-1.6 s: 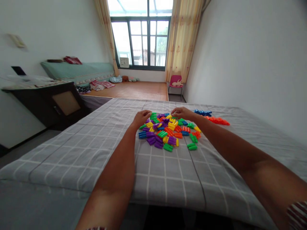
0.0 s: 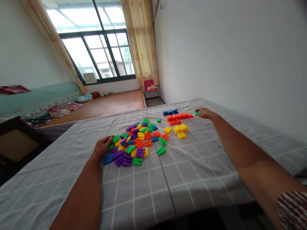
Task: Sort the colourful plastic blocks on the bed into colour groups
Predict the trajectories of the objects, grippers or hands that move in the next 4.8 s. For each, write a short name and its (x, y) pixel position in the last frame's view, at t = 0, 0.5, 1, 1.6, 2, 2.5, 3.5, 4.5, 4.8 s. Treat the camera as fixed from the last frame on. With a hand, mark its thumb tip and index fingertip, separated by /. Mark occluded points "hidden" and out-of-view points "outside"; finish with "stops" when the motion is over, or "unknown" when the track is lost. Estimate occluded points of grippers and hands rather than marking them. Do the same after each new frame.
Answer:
green plastic block: (197, 114) (202, 119) stops
left hand: (114, 138)/(115, 137) (114, 139)/(114, 140) (112, 141)/(112, 140) (116, 142)/(117, 142) (111, 140)/(115, 141) (111, 139)/(115, 140) (126, 143)/(129, 141) (118, 139)/(121, 136) (118, 141)/(121, 137)
right hand: (196, 116)/(193, 113) (204, 122)/(198, 117) (203, 121)/(200, 116) (183, 115)/(181, 113) (146, 124)/(145, 124) (130, 138)/(128, 138) (136, 139)/(132, 138) (131, 145)/(131, 145) (119, 161)/(117, 156)

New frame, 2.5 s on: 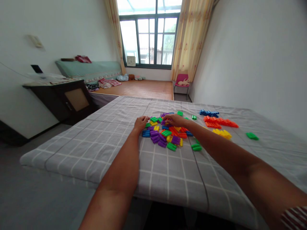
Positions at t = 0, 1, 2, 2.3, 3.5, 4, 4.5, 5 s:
purple plastic block: (155, 139) (155, 139) (155, 139) (156, 137) (157, 132) (250, 137) (251, 145) (252, 149)
left hand: (148, 117)/(149, 120) (162, 125)/(164, 124) (156, 119)/(157, 118) (155, 121)/(156, 119) (150, 119)/(152, 117) (151, 119)/(151, 118) (148, 118)/(148, 117) (148, 117)/(148, 115)
right hand: (166, 122)/(163, 122) (169, 125)/(165, 123) (169, 128)/(167, 128) (155, 138)/(153, 132) (161, 137)/(155, 134) (253, 142)/(248, 134) (258, 152)/(249, 142) (260, 146)/(253, 138)

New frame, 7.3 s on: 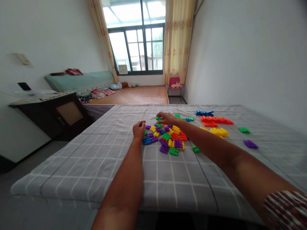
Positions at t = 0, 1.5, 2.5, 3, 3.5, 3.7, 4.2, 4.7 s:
green plastic block: (159, 119) (246, 128) (252, 130) stops
green plastic block: hidden hidden (178, 117) (175, 116) (183, 116) (197, 129) (209, 128) (248, 120)
left hand: (144, 123)/(145, 122) (146, 125)/(146, 124) (147, 125)/(149, 123) (148, 125)/(150, 124) (147, 125)/(149, 123) (149, 123)/(151, 122) (194, 133)/(198, 132) (196, 141)/(203, 136)
right hand: (159, 124)/(157, 117) (242, 132)/(238, 127) (207, 118)/(203, 113) (175, 119)/(175, 115) (180, 121)/(181, 119) (195, 134)/(193, 132) (206, 130)/(202, 129) (244, 121)/(245, 117)

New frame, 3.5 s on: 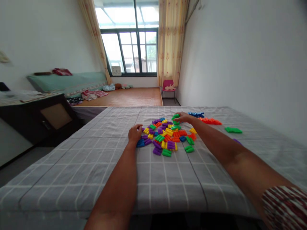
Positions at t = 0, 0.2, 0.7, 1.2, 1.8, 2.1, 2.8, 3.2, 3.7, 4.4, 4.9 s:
green plastic block: (176, 118) (189, 130) (201, 129) (236, 122) (243, 130) (241, 130) (244, 129) (246, 129) stops
green plastic block: hidden hidden (194, 138) (193, 139) (206, 126) (224, 124) (224, 127) (227, 127) stops
left hand: (141, 127)/(143, 125) (143, 126)/(145, 124) (186, 134)/(190, 133) (188, 141)/(195, 137) (206, 128)/(207, 125) (223, 124)/(223, 121) (221, 131)/(222, 125) (228, 133)/(226, 125) (229, 131)/(226, 124) (229, 131)/(227, 126) (211, 117)/(210, 116)
right hand: (173, 123)/(174, 120) (187, 135)/(185, 133) (197, 131)/(194, 130) (231, 122)/(231, 119) (241, 128)/(243, 130) (240, 129)/(237, 128) (246, 133)/(237, 127) (248, 133)/(239, 127) (248, 131)/(241, 127) (246, 132)/(236, 127) (252, 130)/(247, 124)

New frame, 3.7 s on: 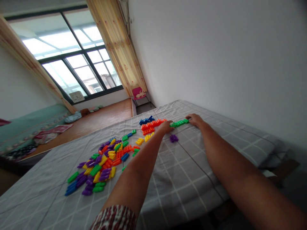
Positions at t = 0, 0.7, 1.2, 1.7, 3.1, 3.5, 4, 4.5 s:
green plastic block: hidden hidden hidden (125, 140) (125, 140) (126, 137) (129, 134) (176, 114)
left hand: (174, 129)/(172, 122) (174, 129)/(173, 123) (150, 124)/(152, 122) (112, 152)/(116, 148) unknown
right hand: (190, 121)/(186, 119) (189, 122)/(182, 120) (192, 119)/(188, 114) (192, 118)/(190, 115) (188, 117)/(185, 115) (186, 117)/(183, 115) (183, 117)/(180, 115) (177, 115)/(177, 114)

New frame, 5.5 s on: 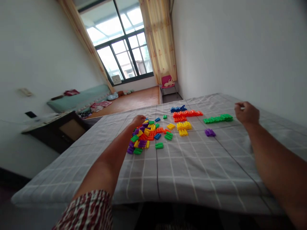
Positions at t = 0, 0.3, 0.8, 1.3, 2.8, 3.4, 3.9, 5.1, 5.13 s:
green plastic block: (168, 136) (168, 136) (171, 136) (175, 127) (225, 106) (231, 109) (218, 115) (221, 117) (221, 117)
green plastic block: hidden hidden hidden hidden hidden (193, 113) (207, 119) stops
left hand: (145, 120)/(147, 119) (152, 123)/(154, 120) (166, 137)/(172, 134) (172, 128)/(173, 126) (169, 127)/(173, 124) (192, 113)/(193, 112) (204, 116)/(207, 113) (186, 115)/(188, 112) (181, 115)/(182, 112)
right hand: (237, 106)/(236, 105) (234, 109)/(231, 106) (230, 110)/(226, 107) (210, 114)/(207, 112) (226, 105)/(225, 105) (231, 105)/(229, 106) (215, 111)/(213, 112) (221, 111)/(220, 108) (221, 111)/(220, 108)

